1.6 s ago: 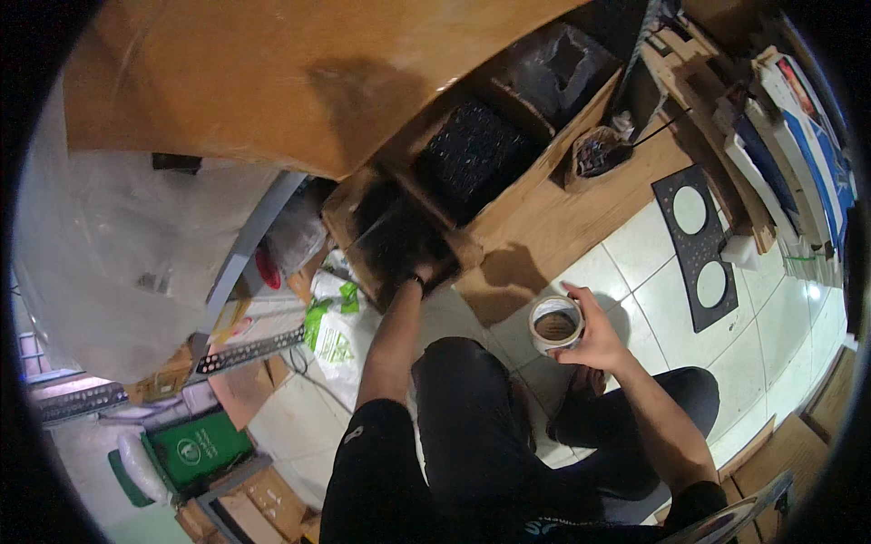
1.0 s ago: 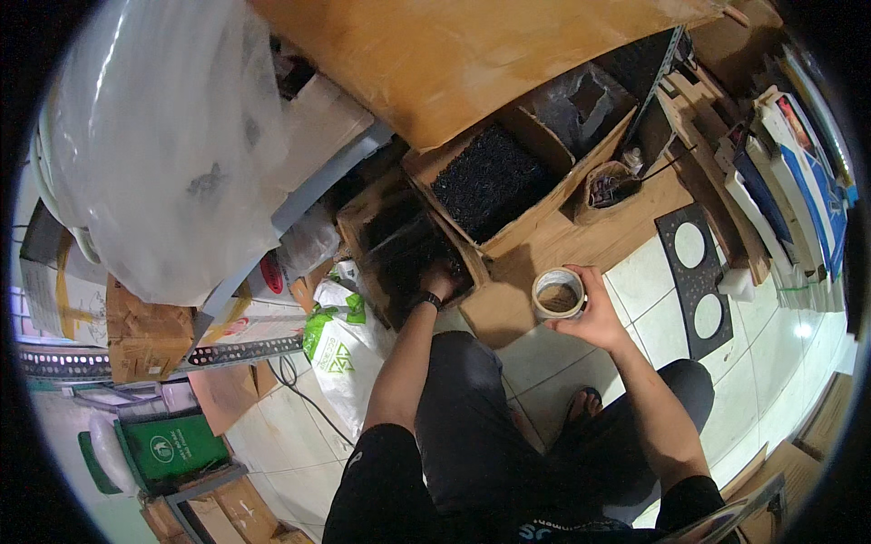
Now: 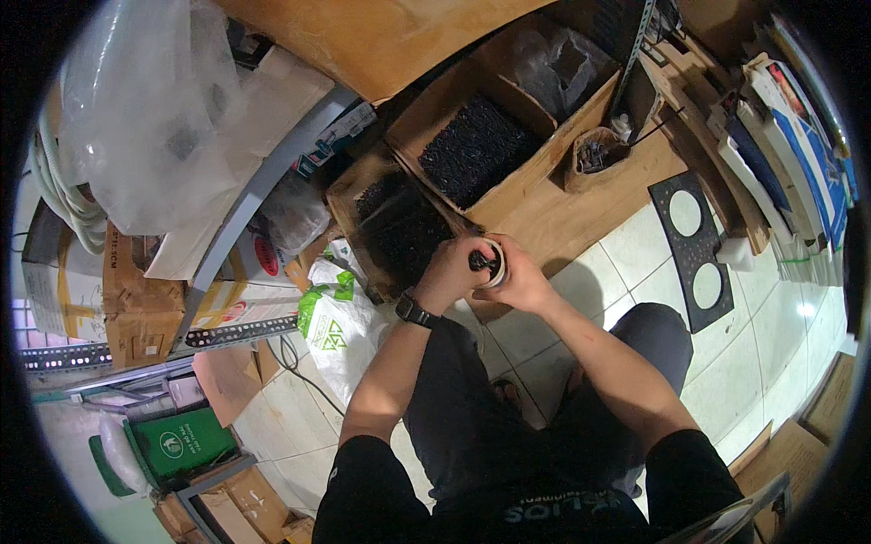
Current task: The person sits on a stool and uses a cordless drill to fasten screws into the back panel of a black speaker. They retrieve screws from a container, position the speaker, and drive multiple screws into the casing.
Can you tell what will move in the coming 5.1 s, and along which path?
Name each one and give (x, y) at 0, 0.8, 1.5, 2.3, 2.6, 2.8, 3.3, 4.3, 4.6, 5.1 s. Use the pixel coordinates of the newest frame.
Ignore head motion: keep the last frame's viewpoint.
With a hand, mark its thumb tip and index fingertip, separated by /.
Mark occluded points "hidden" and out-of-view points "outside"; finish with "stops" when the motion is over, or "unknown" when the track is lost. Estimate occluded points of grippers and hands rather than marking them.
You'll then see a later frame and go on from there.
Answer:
small round screw container: (487, 262) (601, 235) (563, 273) (522, 255) (558, 236) (580, 217) (577, 224) hidden hidden hidden
left hand: (486, 270)/(487, 254) (451, 237)/(429, 228) (448, 241)/(439, 238) (522, 256)/(516, 244) (553, 237)/(562, 223) (520, 225)/(520, 224) (522, 270)/(517, 269) unknown
right hand: (477, 295)/(487, 238) (584, 250)/(620, 225) (556, 292)/(574, 259) (512, 277)/(525, 232) (555, 260)/(564, 208) (576, 246)/(592, 193) (574, 252)/(592, 202) unknown

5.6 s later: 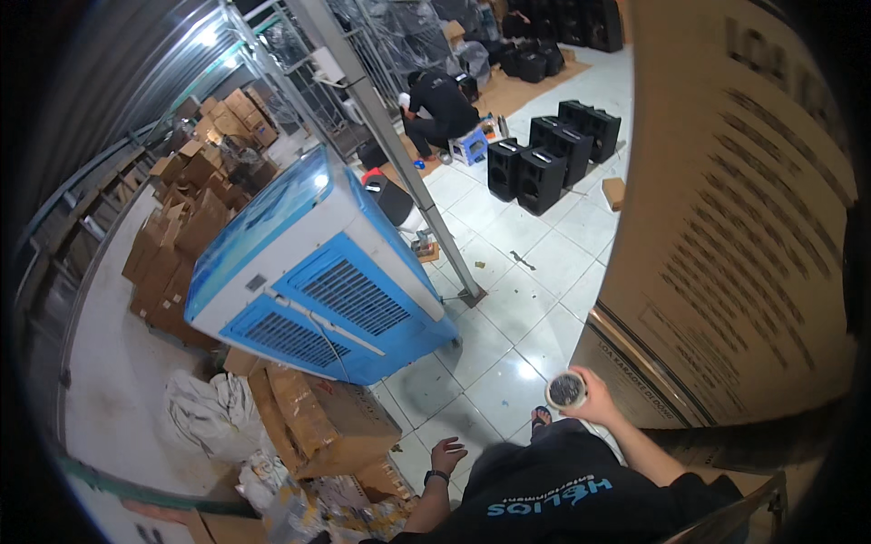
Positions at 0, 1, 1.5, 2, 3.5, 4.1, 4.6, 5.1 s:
small round screw container: (566, 390) (551, 140) (454, 105) (417, 102) (357, 105) (363, 95) (362, 95) (337, 96)
left hand: (467, 452)/(457, 439) (479, 187)/(476, 188) (415, 179)/(411, 182) (372, 149)/(367, 154) (329, 146)/(329, 149) (328, 103)/(328, 105) (332, 100)/(331, 100) (321, 98)/(323, 101)
right hand: (562, 414)/(572, 373) (549, 150)/(557, 132) (455, 110)/(455, 100) (419, 104)/(416, 100) (357, 106)/(359, 103) (361, 97)/(366, 92) (358, 98)/(366, 92) (335, 98)/(340, 92)

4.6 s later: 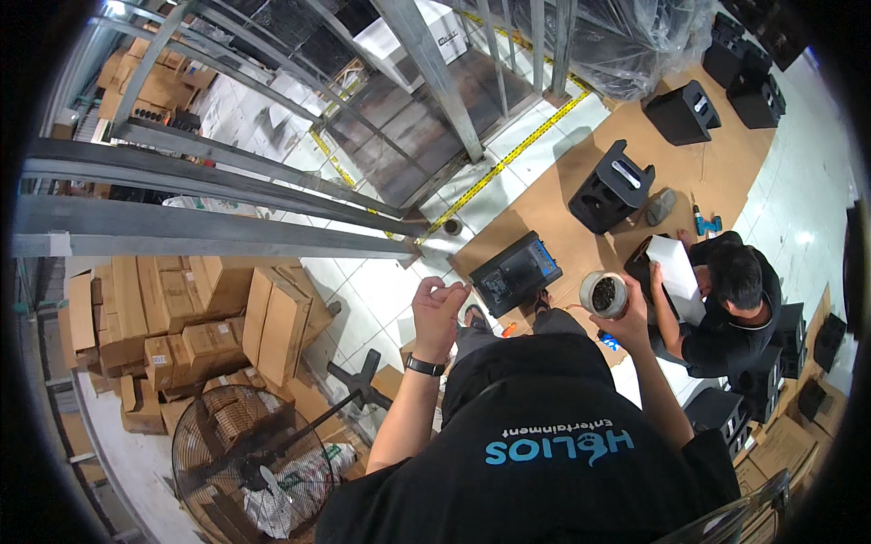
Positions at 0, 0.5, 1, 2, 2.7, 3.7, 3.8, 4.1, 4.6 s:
small round screw container: (603, 294) (460, 315) (328, 366) (397, 405) (385, 420) (376, 430) (376, 423) (372, 422) (368, 426)
left hand: (456, 291)/(442, 280) (389, 288)/(389, 267) (386, 333)/(410, 273) (437, 369)/(444, 289) (409, 375)/(445, 295) (404, 377)/(442, 301) (404, 374)/(443, 299) (395, 372)/(440, 297) (411, 381)/(435, 304)
right hand: (593, 319)/(618, 275) (499, 336)/(514, 282) (413, 374)/(413, 319) (472, 325)/(471, 324) (473, 337)/(474, 334) (464, 344)/(472, 341) (466, 341)/(473, 338) (474, 331)/(476, 328) (458, 339)/(464, 333)

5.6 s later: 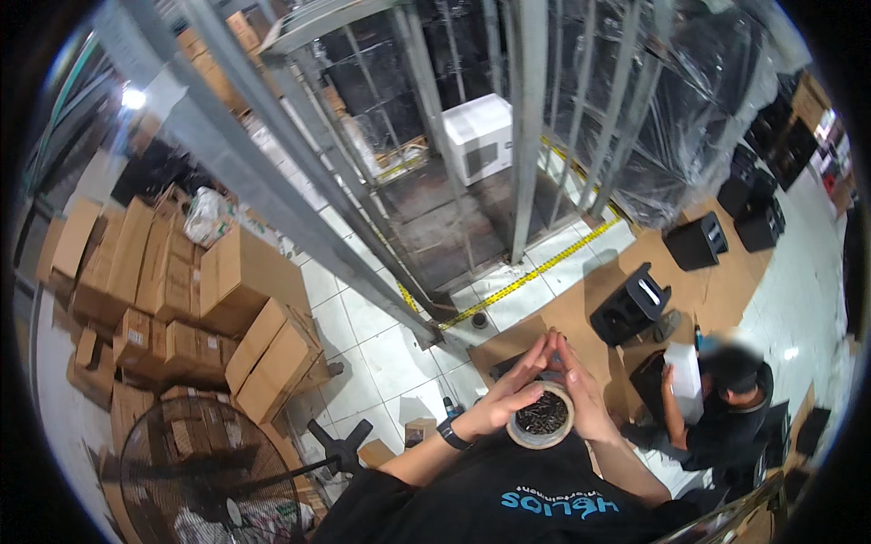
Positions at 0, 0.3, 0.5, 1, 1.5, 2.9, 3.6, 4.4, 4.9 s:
small round screw container: (540, 415) (537, 418) (507, 393) (448, 367) (470, 366) (486, 359) stops
black speaker with blue-trimmed back panel: (513, 369) (513, 369) (513, 369) (513, 369) (538, 384) (535, 379) (535, 370) (532, 367) (538, 362)
red plastic stool: hidden hidden hidden (526, 466) (526, 466) (530, 451) (522, 433) stops
left hand: (543, 389)/(545, 333) (538, 393)/(532, 340) (497, 374)/(488, 341) (434, 371)/(435, 371) (461, 371)/(454, 371) (542, 435)/(540, 430) (543, 402)/(542, 400) (512, 365)/(490, 360) (441, 376)/(431, 374)
right hand: (567, 371)/(556, 340) (559, 357)/(549, 330) (558, 371)/(531, 362) (593, 387)/(596, 393) (582, 352)/(579, 371) (574, 357)/(573, 369) (566, 353)/(567, 367) (559, 352)/(578, 351) (563, 347)/(582, 343)

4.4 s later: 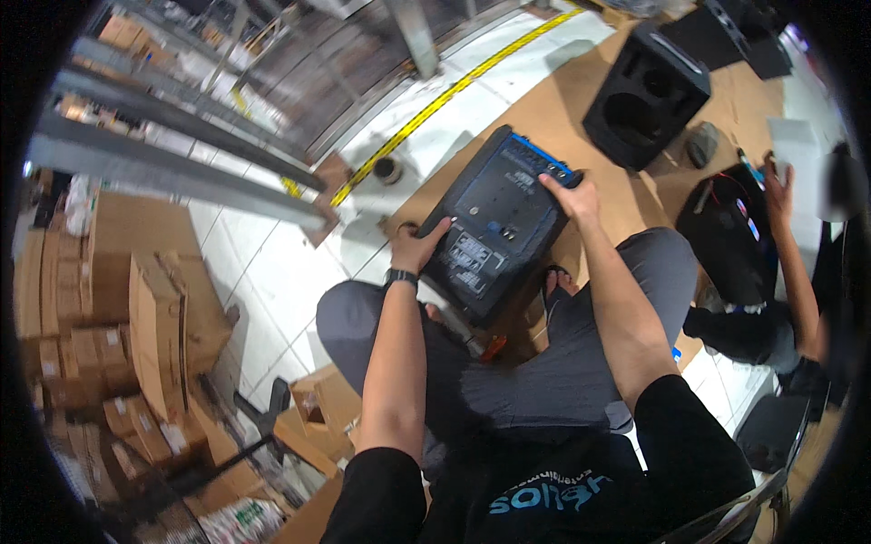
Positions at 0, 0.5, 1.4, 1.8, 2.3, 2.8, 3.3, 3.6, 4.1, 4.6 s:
blue cordless drill: (372, 344) (372, 344) (224, 267) (537, 102) (642, 119) (633, 115) (619, 113) (585, 111) (586, 110) (520, 165)
left hand: (448, 225)/(411, 230) (305, 281)/(296, 283) (245, 235)/(214, 234) (376, 85)/(373, 81) (409, 238)/(406, 234) (407, 240)/(406, 240) (411, 238)/(406, 238) (404, 224)/(395, 227) (386, 222)/(377, 230) (344, 148)/(358, 141)
right hand: (542, 179)/(579, 178) (548, 168)/(583, 163) (368, 270)/(322, 183) (499, 122)/(515, 81) (580, 131)/(584, 101) (561, 116)/(576, 85) (556, 116)/(567, 87) (536, 119)/(542, 88) (550, 132)/(553, 105) (502, 204)/(489, 177)

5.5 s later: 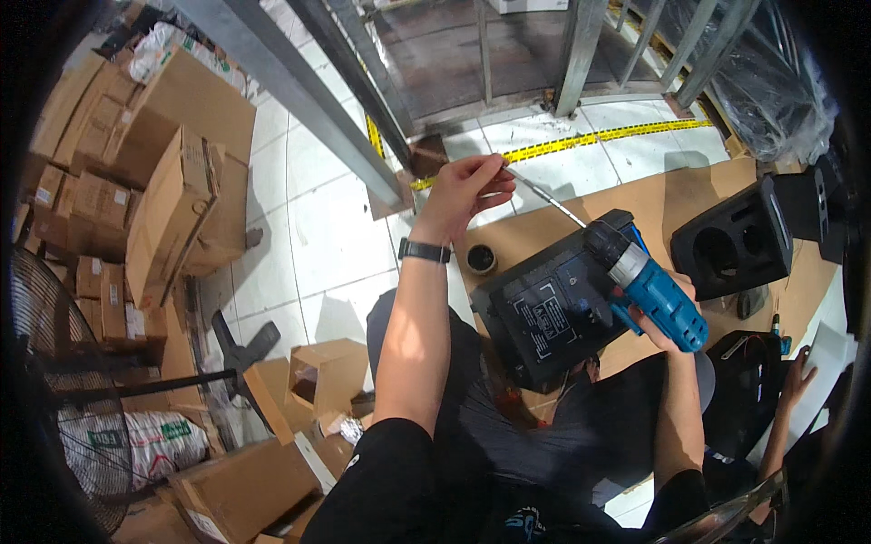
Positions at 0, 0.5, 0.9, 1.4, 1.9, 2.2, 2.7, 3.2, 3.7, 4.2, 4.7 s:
small round screw container: (480, 258) (480, 258) (481, 244) stops
blue cordless drill: (656, 295) (699, 258) (713, 249) (718, 255) (717, 242) (728, 262) (701, 319) (677, 315) (677, 316) (669, 303) (666, 292)
small black screw: hidden hidden hidden hidden hidden hidden (573, 246) (561, 270) stops
left hand: (494, 157)/(504, 164) (488, 220)/(467, 210) (488, 270)/(476, 232) (495, 294)/(489, 303) (498, 304)/(490, 305) (527, 209)/(522, 213) (556, 244)/(569, 234) (549, 280)/(555, 266) stops
right hand: (634, 308)/(634, 286) (663, 284)/(666, 252) (678, 268)/(687, 234) (682, 271)/(691, 240) (682, 258)/(692, 225) (693, 283)/(697, 247) (689, 353)/(688, 322) (675, 352)/(670, 325) (678, 356)/(675, 331) (678, 347)/(673, 321) (675, 339)/(673, 313)

